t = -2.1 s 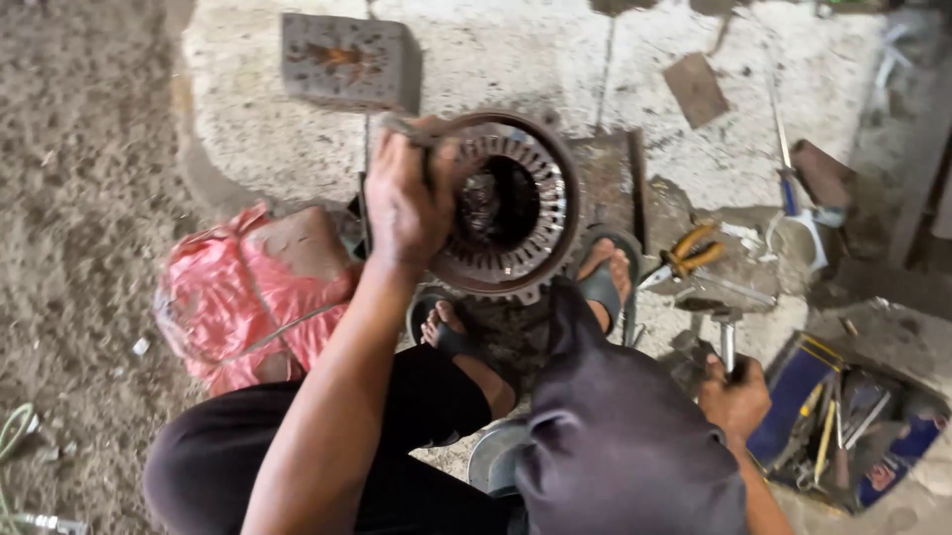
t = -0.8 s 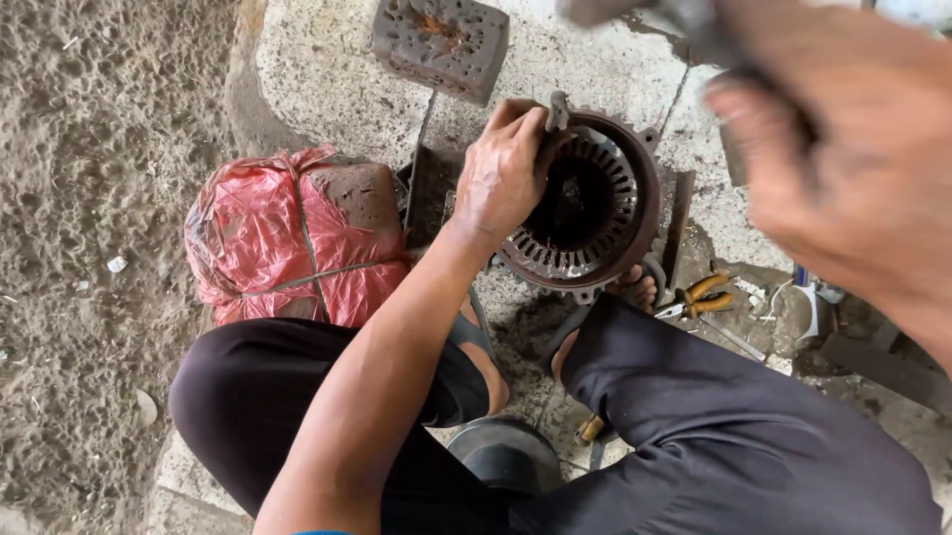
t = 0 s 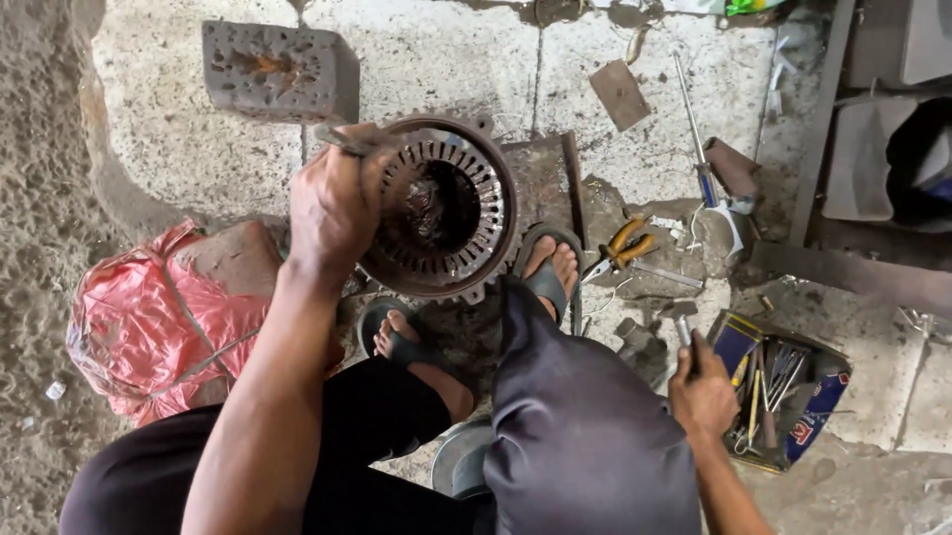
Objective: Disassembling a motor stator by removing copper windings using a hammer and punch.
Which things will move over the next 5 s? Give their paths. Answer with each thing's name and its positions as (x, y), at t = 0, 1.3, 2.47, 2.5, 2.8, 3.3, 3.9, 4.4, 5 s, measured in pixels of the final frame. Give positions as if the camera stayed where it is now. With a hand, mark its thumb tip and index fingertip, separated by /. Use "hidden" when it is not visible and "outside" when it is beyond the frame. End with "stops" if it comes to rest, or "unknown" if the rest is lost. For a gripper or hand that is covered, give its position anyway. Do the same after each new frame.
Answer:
dark steel chisel: (345, 143) (331, 141) (345, 136) (349, 139) (343, 147) (576, 194) (688, 265) stops
long silver punch with flared head: (665, 273) (652, 268) (646, 199) (630, 187) (505, 134) (412, 135) (604, 242) (638, 215) (426, 165)
left hand: (392, 146)/(375, 145) (379, 145)/(371, 144) (417, 124)/(393, 155) (419, 117)/(391, 159) (406, 106)/(398, 160) (425, 40)/(474, 114) (614, 230)/(610, 213) (609, 170)/(576, 161) (419, 138)/(381, 113)
right hand: (685, 351)/(692, 333) (640, 281)/(651, 269) (631, 204)/(636, 204) (609, 195)/(615, 192) (486, 146)/(511, 143) (567, 205)/(574, 187) (694, 270)/(691, 252) (614, 249)/(630, 219) (628, 348)/(629, 352)

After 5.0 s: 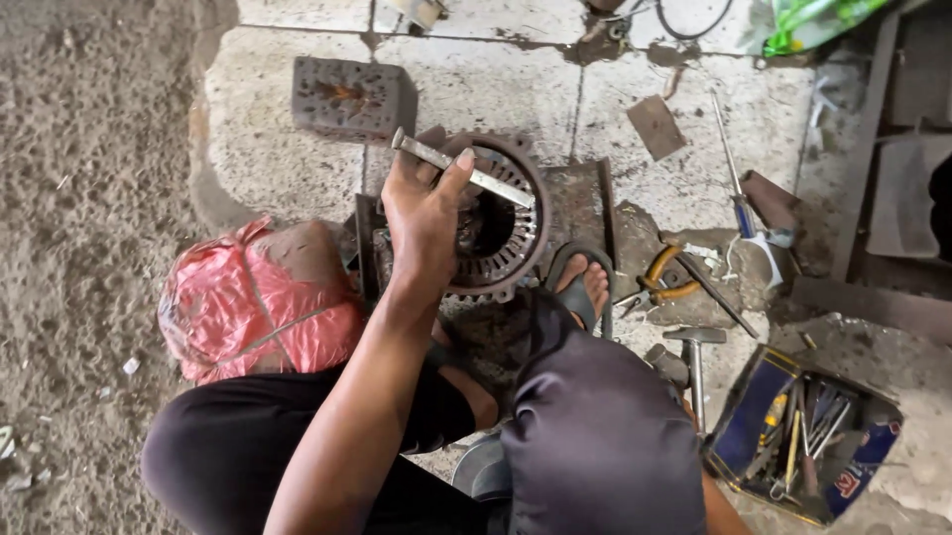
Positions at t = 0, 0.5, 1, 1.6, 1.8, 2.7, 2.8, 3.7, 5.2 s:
metal-handled hammer: (696, 372) (696, 372) (696, 372) (710, 361) (696, 368) (642, 268) (628, 234) (469, 101) (786, 173)
long silver punch with flared head: (464, 171) (408, 163) (387, 141) (407, 146) (407, 156) (432, 145) (434, 141) (451, 136) (390, 135)
left hand: (462, 155)/(433, 134) (382, 141)/(387, 141) (415, 142)/(404, 128) (425, 151)/(415, 125) (429, 154)/(421, 132) (451, 149)/(445, 142) (450, 150)/(444, 138) (447, 155)/(443, 125) (411, 130)/(406, 122)
right hand: (653, 388)/(654, 394) (637, 382)/(637, 382) (646, 403)/(646, 400) (700, 401)/(720, 391) (706, 383)/(719, 380) (738, 287)/(741, 273) (701, 244)/(711, 208) (485, 119)/(448, 63) (773, 90)/(748, 79)

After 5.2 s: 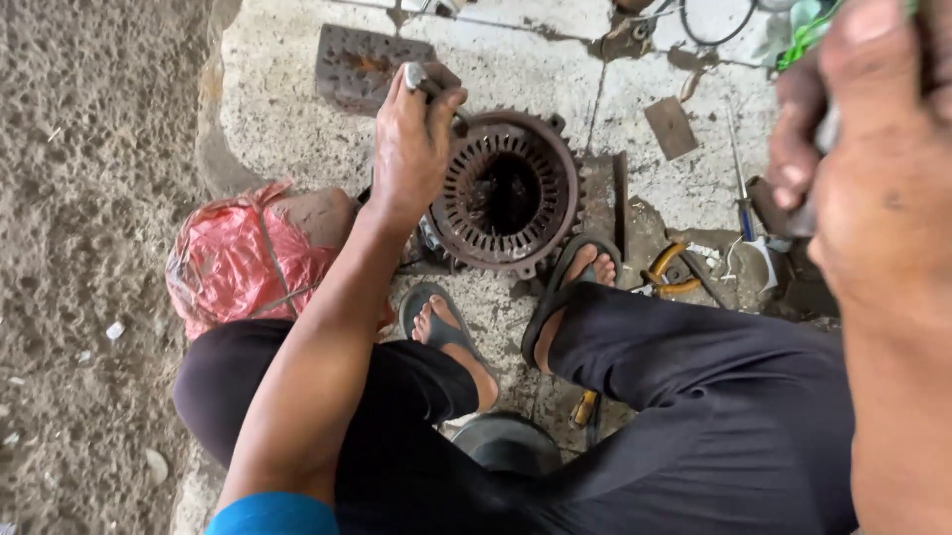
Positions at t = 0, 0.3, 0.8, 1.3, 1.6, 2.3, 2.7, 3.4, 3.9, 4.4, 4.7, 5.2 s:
metal-handled hammer: (826, 134) (822, 122) (739, 28) (590, 41) (562, 46) (511, 106) (674, 13) (634, 38) (710, 46) (705, 77) (691, 53) (535, 73)
long silver punch with flared head: (431, 92) (438, 110) (466, 121) (478, 118) (484, 121) (483, 125) (477, 120) (458, 120) (438, 106) (467, 119) (459, 115) (462, 124)
left hand: (453, 90)/(448, 82) (466, 114)/(459, 113) (481, 125)/(471, 124) (495, 125)/(482, 119) (501, 132)/(483, 122) (486, 146)/(486, 117) (488, 127)/(475, 117) (481, 116)/(476, 103) (461, 107)/(458, 101) (481, 123)/(473, 117) (478, 122)/(470, 121) (473, 131)/(470, 130)
right hand: (866, 12)/(824, 21) (858, 11)/(807, 65) (714, 47)/outside (578, 76)/outside (580, 85)/(551, 28) (534, 131)/(518, 68) (652, 49)/outside (637, 64)/(628, 23) (706, 5)/(696, 26) (691, 13)/(683, 41) (643, 32)/(651, 70) (526, 119)/(516, 49)

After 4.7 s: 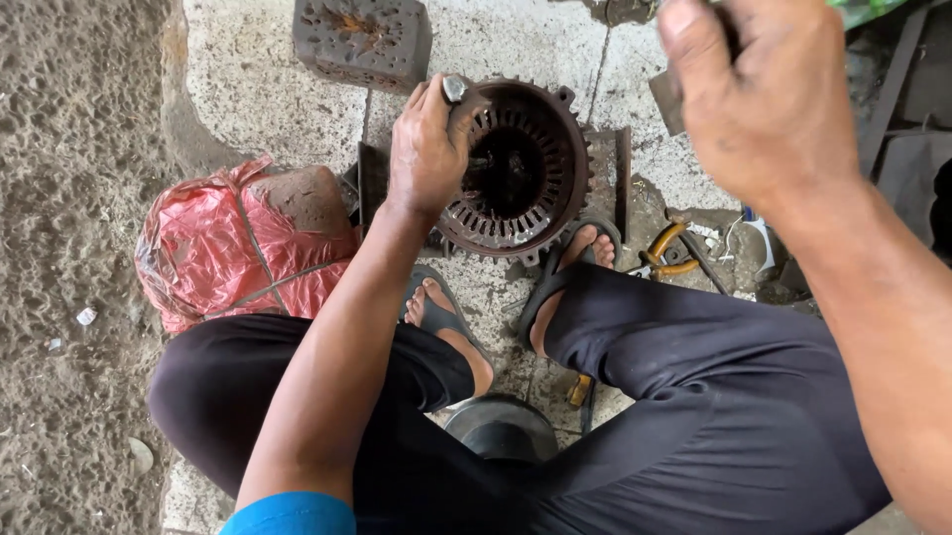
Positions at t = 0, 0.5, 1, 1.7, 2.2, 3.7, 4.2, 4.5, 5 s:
metal-handled hammer: (721, 27) (550, 46) (507, 29) (737, 36) (695, 33) (585, 80) (544, 76) (523, 110) (701, 47)
long silver punch with flared head: (455, 92) (458, 101) (462, 104) (462, 120) (467, 118) (492, 128) (481, 110) (475, 122) (469, 110)
left hand: (476, 100)/(467, 99) (470, 110)/(466, 108) (470, 125)/(468, 102) (476, 133)/(465, 116) (491, 153)/(468, 93) (478, 157)/(453, 95) (480, 162)/(455, 95) (483, 161)/(455, 94) (493, 115)/(471, 111)
right hand: (670, 1)/(673, 45) (537, 99)/(530, 18) (539, 71)/(520, 5) (693, 78)/outside (684, 72)/(667, 31) (635, 74)/(581, 53) (605, 58)/(563, 33) (583, 119)/(536, 70) (697, 114)/(716, 7)

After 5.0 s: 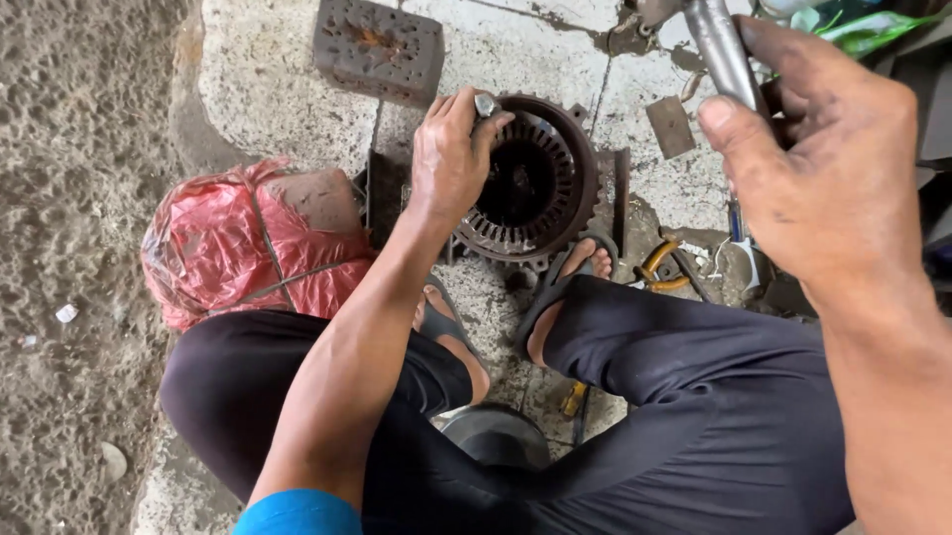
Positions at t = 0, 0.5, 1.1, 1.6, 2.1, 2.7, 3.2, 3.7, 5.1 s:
metal-handled hammer: (726, 56) (722, 45) (531, 144) (687, 106) (804, 54) (781, 66) (779, 67) (761, 71) (556, 84)
long silver punch with flared head: (485, 108) (481, 107) (500, 119) (465, 56) (479, 77) (490, 82) (472, 75) (483, 74) (505, 100)
left hand: (508, 116)/(487, 110) (499, 112)/(483, 95) (478, 149)/(474, 83) (493, 57)/(484, 39) (512, 90)/(495, 81) (511, 98)/(497, 87) (498, 82)/(484, 72) (512, 88)/(497, 85) (513, 117)/(502, 100)
right hand: (718, 119)/(743, 21) (708, 99)/(735, 10) (613, 139)/(584, 129) (693, 161)/(694, 78) (792, 106)/(823, 25) (767, 111)/(793, 38) (775, 114)/(798, 38) (762, 121)/(781, 48) (585, 111)/(554, 32)

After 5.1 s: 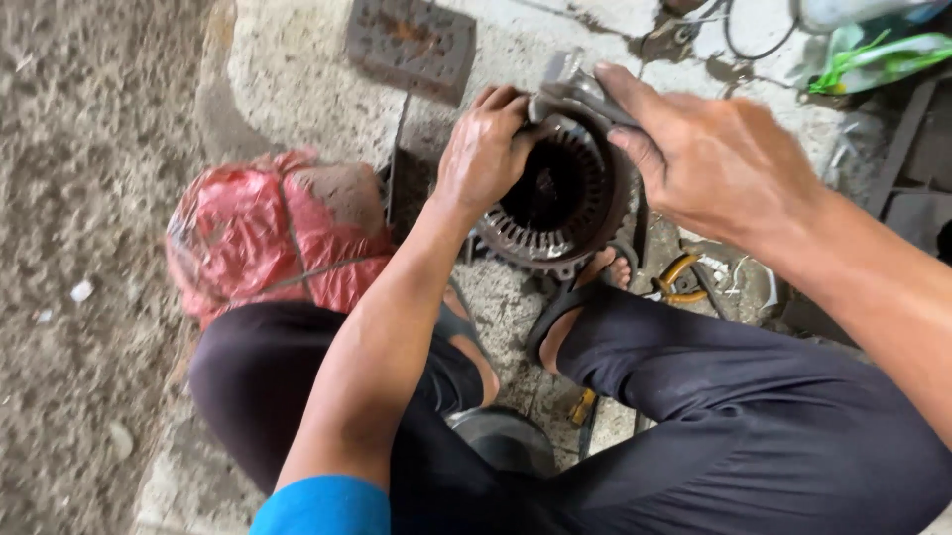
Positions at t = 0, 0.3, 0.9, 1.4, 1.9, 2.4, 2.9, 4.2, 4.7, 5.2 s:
metal-handled hammer: (595, 101) (601, 103) (713, 97) (567, 168) (567, 45) (729, 100) (713, 124) (729, 99) (680, 46) (574, 104)
long silver punch with flared head: (535, 113) (532, 120) (522, 122) (534, 124) (534, 124) (539, 134) (515, 89) (521, 132) (501, 122) (514, 121)
left hand: (542, 130)/(532, 113) (533, 134)/(529, 112) (529, 131)/(521, 111) (479, 118)/(507, 83) (468, 116)/(490, 80) (556, 141)/(532, 125) (529, 71)/(530, 72) (526, 123)/(526, 116) (515, 131)/(510, 115) (513, 144)/(513, 114)
right hand: (622, 129)/(597, 50) (621, 121)/(601, 43) (708, 155)/(703, 63) (637, 166)/(615, 163) (630, 88)/(595, 62) (757, 146)/(759, 69) (733, 152)/(732, 98) (745, 136)/(752, 71) (675, 74)/(669, 4) (605, 131)/(598, 77)

